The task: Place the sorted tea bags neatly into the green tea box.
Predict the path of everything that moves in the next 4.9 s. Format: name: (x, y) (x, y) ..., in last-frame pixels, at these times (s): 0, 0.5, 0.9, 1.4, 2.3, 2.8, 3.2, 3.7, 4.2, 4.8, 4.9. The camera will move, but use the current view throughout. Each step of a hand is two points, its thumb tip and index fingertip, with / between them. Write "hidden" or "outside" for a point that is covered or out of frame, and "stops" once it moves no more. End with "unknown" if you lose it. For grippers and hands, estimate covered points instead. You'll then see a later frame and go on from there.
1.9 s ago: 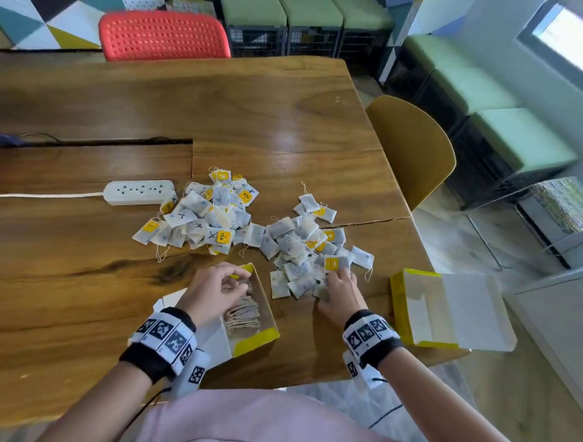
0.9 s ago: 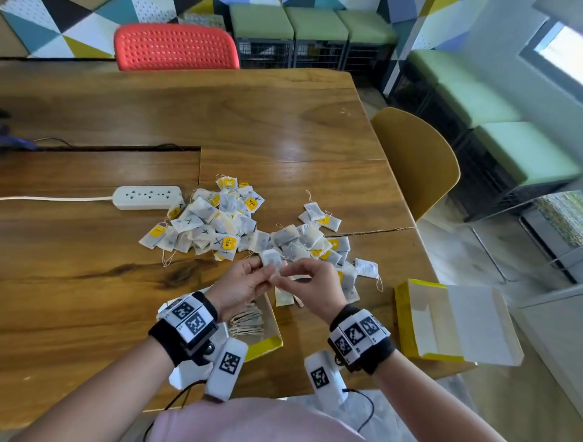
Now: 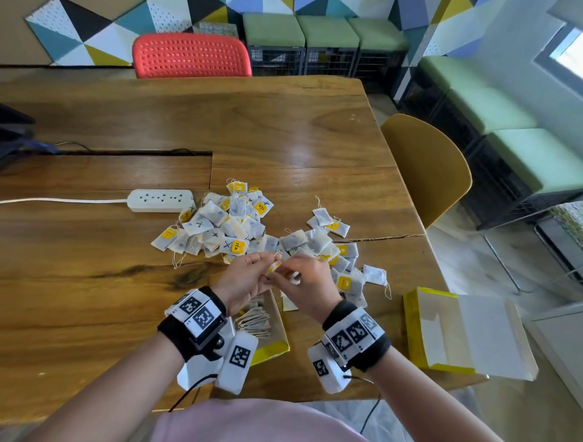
stack of tea bags with yellow tags: (276, 268) (275, 266) (257, 254) (245, 262) (258, 265) (252, 268) (244, 270) (262, 259) (273, 254) (262, 253) (264, 250)
white tea bag: hidden hidden hidden (346, 284) (286, 262) hidden hidden hidden hidden hidden hidden
tea bag with yellow tag: hidden hidden hidden hidden hidden (345, 249) (346, 250) (337, 234) (294, 234) hidden hidden
left hand: (276, 257)/(284, 258) (273, 259)/(276, 249) (250, 230)/(266, 241) (231, 229)/(244, 241) (259, 241)/(261, 237) (249, 245)/(254, 240) (243, 247)/(248, 241) (261, 235)/(266, 231) (268, 232)/(274, 230) (255, 221)/(271, 232) (258, 219)/(271, 227)
right hand: (271, 273)/(276, 277) (281, 263)/(287, 261) (259, 244)/(261, 257) (351, 285)/(352, 285) (264, 269)/(279, 263) (275, 253)/(277, 252) (344, 249)/(355, 248) (341, 234)/(341, 240) (310, 236)/(307, 239) (341, 236)/(345, 242) (341, 235)/(348, 241)

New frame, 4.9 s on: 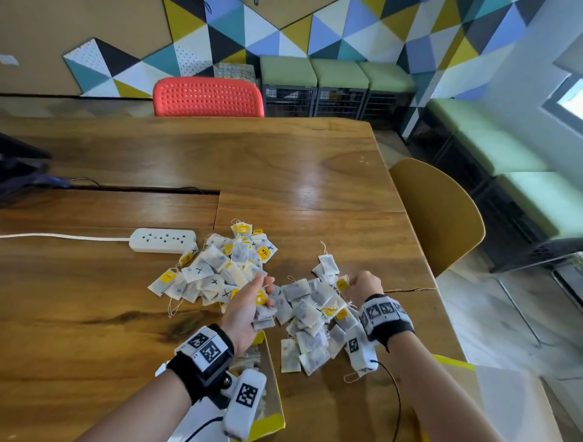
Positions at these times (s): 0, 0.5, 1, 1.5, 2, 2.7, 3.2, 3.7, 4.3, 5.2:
open yellow tea box with tea bags: (256, 383) (256, 383) (256, 383) (256, 383) (256, 383) (256, 383) (256, 383) (256, 383) (238, 397) (239, 391)
stack of tea bags with yellow tags: (263, 306) (274, 305) (270, 310) (279, 314) (284, 306) (287, 289) (287, 275) (273, 300) (269, 380) (242, 416)
tea bag with yellow tag: (343, 283) (295, 290) hidden hidden hidden hidden hidden hidden hidden hidden
tea bag with yellow tag: hidden hidden (324, 296) (338, 286) (326, 277) (301, 286) hidden hidden hidden hidden
left hand: (259, 272)/(272, 280) (273, 278)/(282, 275) (268, 286)/(275, 280) (288, 285)/(293, 296) (311, 299)/(304, 293) (291, 276)/(288, 274) (274, 266)/(280, 268) (270, 267)/(278, 272) (253, 349)/(252, 323) (236, 386)/(258, 319)
right hand: (347, 287)/(354, 295) (305, 295)/(304, 289) (324, 310)/(332, 307) (330, 296)/(331, 292) (320, 280)/(320, 281) (290, 296)/(299, 267) (296, 279)/(298, 281) (273, 292)/(284, 294) (270, 379)/(271, 372) (243, 423)/(234, 409)

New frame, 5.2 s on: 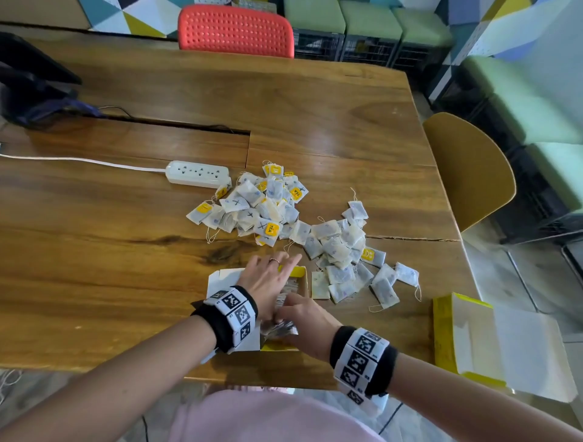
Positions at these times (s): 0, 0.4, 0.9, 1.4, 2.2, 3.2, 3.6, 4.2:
open yellow tea box with tea bags: (271, 312) (271, 308) (271, 315) (271, 313) (280, 315) (279, 320) (278, 321) (283, 327)
left hand: (272, 305)/(294, 249) (278, 300)/(282, 252) (273, 300)/(275, 262) (305, 322)/(284, 311) (285, 318)/(284, 312) (286, 331)/(290, 312) (281, 325)/(285, 307) (296, 319)/(293, 307)
right hand: (283, 331)/(274, 320) (288, 319)/(280, 305) (293, 317)/(285, 311) (305, 322)/(303, 305) (312, 312)/(313, 306) (306, 314)/(305, 307) (301, 312)/(302, 312) (302, 311)/(301, 307)

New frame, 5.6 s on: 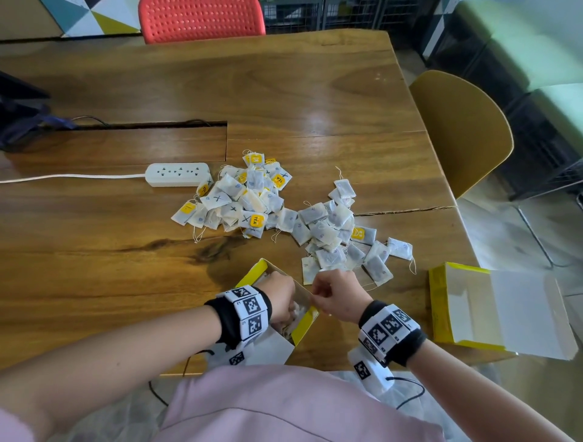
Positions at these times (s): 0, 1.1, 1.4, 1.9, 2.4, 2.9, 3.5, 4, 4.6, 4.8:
open yellow tea box with tea bags: (276, 312) (277, 313) (273, 321) (272, 324) (275, 320) (276, 321) (283, 321) stops
left hand: (287, 314)/(280, 314) (298, 315)/(295, 310) (288, 297)/(291, 291) (282, 293)/(283, 284) (294, 302)/(288, 298) (294, 299)/(285, 298) (303, 298)/(292, 296) (288, 305)/(282, 302) (300, 288)/(289, 293) (303, 290)/(293, 290)
right hand: (314, 295)/(315, 297) (311, 290)/(314, 287) (304, 306)/(290, 306) (298, 310)/(290, 307) (307, 309)/(303, 315) (300, 317)/(302, 314) (308, 317)/(313, 309) (305, 294)/(303, 288) (313, 313)/(311, 302) (317, 315)/(313, 306)

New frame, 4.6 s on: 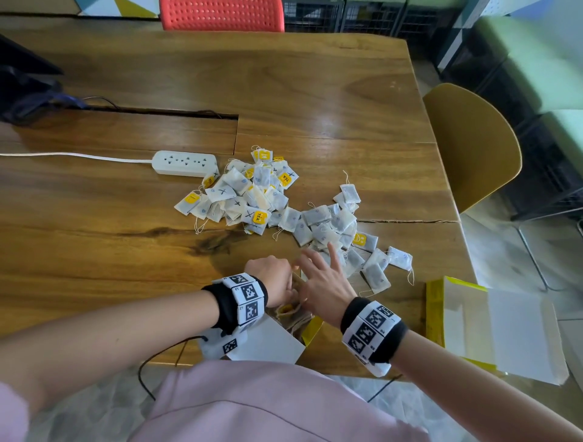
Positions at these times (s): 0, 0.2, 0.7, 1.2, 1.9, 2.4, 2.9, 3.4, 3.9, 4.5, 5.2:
open yellow tea box with tea bags: (281, 319) (282, 318) (283, 317) (279, 323) (275, 300) (253, 280) (252, 284) (254, 279) (259, 278) (268, 305) (265, 297)
left hand: (297, 289)/(286, 292) (300, 291)/(291, 290) (290, 298)/(286, 299) (294, 301)/(288, 301) (272, 275)/(273, 270) (243, 286)/(246, 286) (238, 287)/(245, 270) (270, 279)/(279, 278) (270, 293)/(273, 287) (284, 304)/(288, 299) (277, 300)/(276, 299)
right hand: (308, 315)/(307, 304) (312, 317)/(308, 308) (310, 312)/(320, 298) (298, 317)/(302, 311) (308, 302)/(313, 294) (279, 276)/(276, 275) (265, 272)/(252, 261) (288, 269)/(299, 254) (300, 266)/(303, 266) (301, 265)/(302, 267) (292, 308)/(289, 312)

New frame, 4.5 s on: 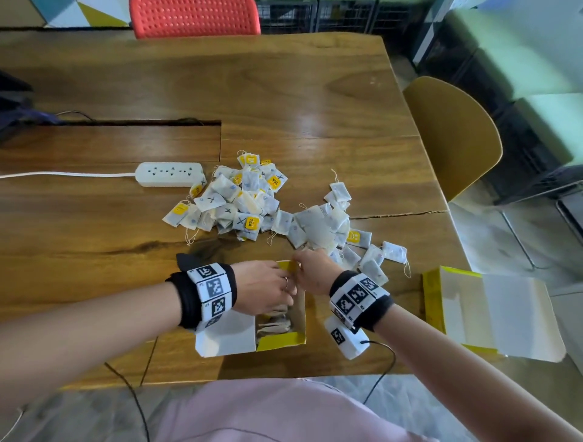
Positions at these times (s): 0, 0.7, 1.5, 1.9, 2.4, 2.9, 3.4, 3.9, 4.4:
left hand: (284, 309)/(288, 303) (277, 306)/(276, 305) (275, 310)/(270, 309) (269, 309)/(265, 307) (267, 308)/(262, 314) (265, 298)/(263, 308) (274, 309)/(275, 278) (263, 289)/(267, 276) (276, 291)/(274, 283)
right hand: (298, 268)/(299, 270) (292, 313)/(290, 317) (278, 336)/(275, 335) (280, 331)/(279, 329) (280, 331)/(280, 329) (275, 329)/(271, 329) (275, 322)/(285, 305) (252, 305)/(267, 300) (280, 294)/(286, 287)

